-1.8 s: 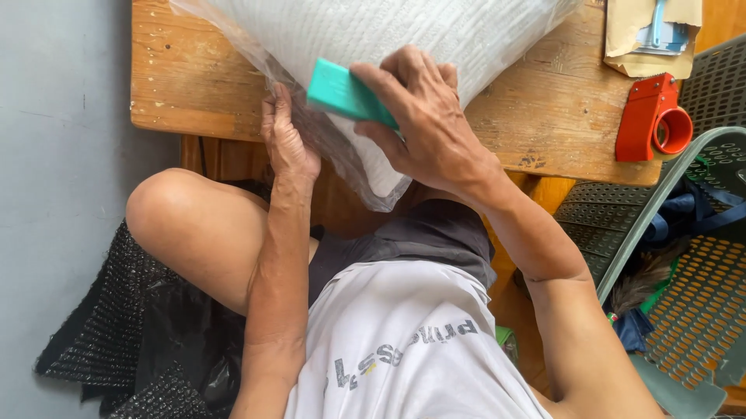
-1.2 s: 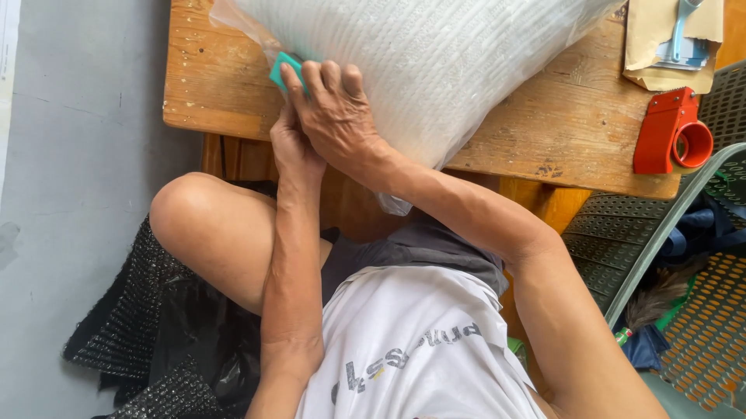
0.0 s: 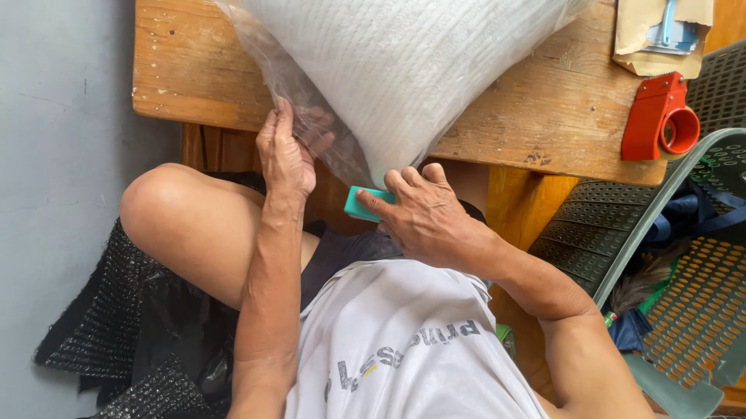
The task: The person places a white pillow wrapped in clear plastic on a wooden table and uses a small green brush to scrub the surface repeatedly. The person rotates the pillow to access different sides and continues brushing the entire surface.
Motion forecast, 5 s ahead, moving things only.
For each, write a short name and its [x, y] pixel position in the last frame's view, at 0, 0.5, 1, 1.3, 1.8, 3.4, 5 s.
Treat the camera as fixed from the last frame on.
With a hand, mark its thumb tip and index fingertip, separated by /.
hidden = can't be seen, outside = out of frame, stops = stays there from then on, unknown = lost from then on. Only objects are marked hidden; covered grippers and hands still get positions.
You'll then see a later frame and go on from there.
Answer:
white pillow in clear plastic: [402, 52] [394, 66] [388, 84] [390, 63] [379, 36] [373, 38] [391, 56]
small green brush: [373, 205] [354, 148] [406, 164] [377, 218] hidden [515, 61] outside
left hand: [282, 96]/[300, 113] [324, 147]/[330, 142] [348, 157]/[361, 160] [346, 168]/[349, 176] [351, 165]/[352, 161] [344, 163]/[353, 158] [312, 98]/[317, 83]
right hand: [379, 220]/[354, 187] [353, 174]/[347, 139] [399, 194]/[411, 146] [382, 229]/[380, 195] [564, 23]/[567, 29] [487, 86]/[511, 61] [347, 61]/[346, 21]

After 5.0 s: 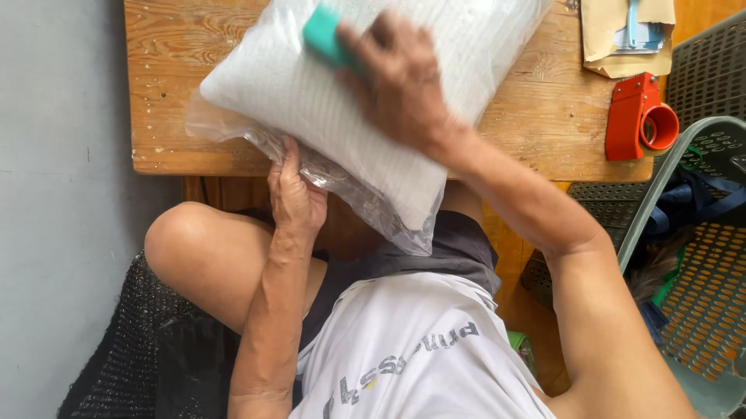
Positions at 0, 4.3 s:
left hand: [297, 141]/[301, 126] [277, 120]/[274, 96]

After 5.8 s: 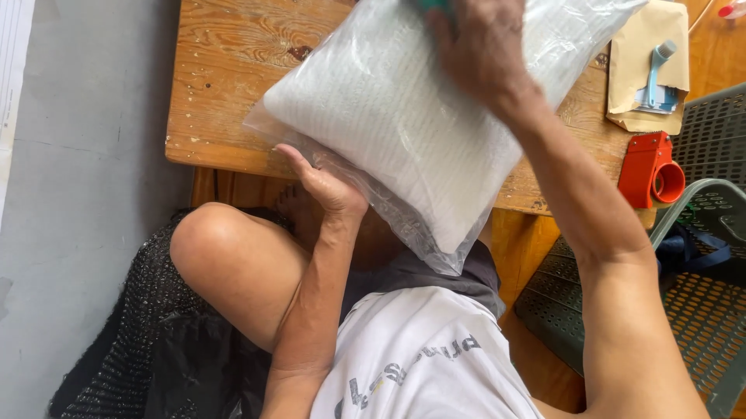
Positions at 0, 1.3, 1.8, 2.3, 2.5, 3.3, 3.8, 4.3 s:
white pillow in clear plastic: [431, 105] [468, 76] [478, 90] [498, 103] [488, 104] [484, 119] [485, 121] [490, 121]
small green brush: hidden [563, 45] [415, 209] [491, 166] [434, 228] [500, 194] [463, 164] [447, 246]
left hand: [275, 152]/[297, 114] [408, 172]/[393, 160] [396, 150]/[407, 150] [437, 147]/[451, 142] [414, 156]/[432, 146] [425, 199]/[400, 170] [415, 199]/[414, 184] [385, 183]/[412, 172]

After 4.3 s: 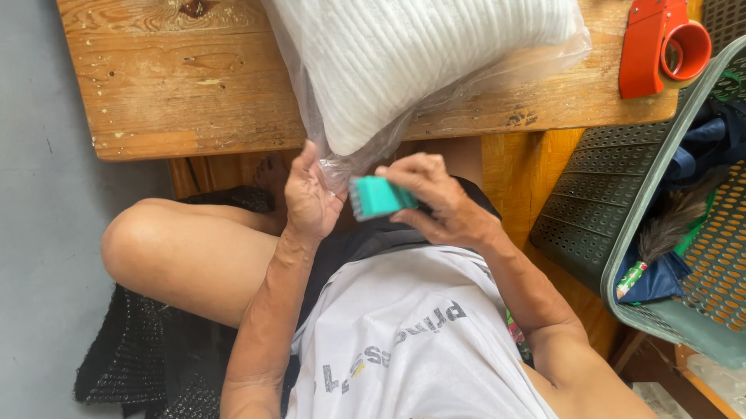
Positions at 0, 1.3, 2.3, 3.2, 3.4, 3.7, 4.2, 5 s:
white pillow in clear plastic: [414, 37] [418, 17] [417, 49] [390, 23] [391, 16] [386, 27] [373, 6] [296, 27]
small green brush: [385, 197] [292, 26] [377, 168] [549, 23] [527, 60] [541, 33] [467, 88] [374, 99]
left hand: [310, 140]/[343, 121] [261, 135]/[349, 102] [257, 148]/[342, 106] [357, 154]/[355, 137] [377, 168]/[380, 163] [449, 216]/[443, 228] unknown
right hand: [388, 209]/[382, 167] [309, 48]/[287, 11] [380, 194]/[376, 146] [525, 33]/[556, 21] [524, 59]/[543, 48] [528, 53]/[547, 31] [455, 107]/[493, 68] [375, 122]/[397, 72]

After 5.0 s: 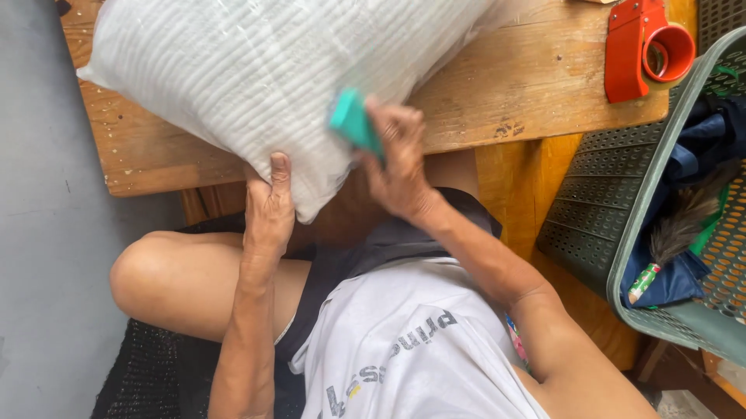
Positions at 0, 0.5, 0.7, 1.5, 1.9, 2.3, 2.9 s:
small green brush: [358, 125] [484, 18] [395, 92] [328, 193] [445, 23] [314, 201] hidden
left hand: [274, 145]/[257, 137] [301, 156]/[294, 140] [314, 123]/[312, 107] [245, 164]/[280, 121] [234, 155]/[260, 112] [220, 181]/[261, 128] [205, 176]/[247, 115]
right hand: [362, 145]/[377, 98] [477, 15]/outside [392, 113]/[412, 71] [332, 216]/[317, 175] [405, 48]/outside [324, 221]/[299, 188] unknown

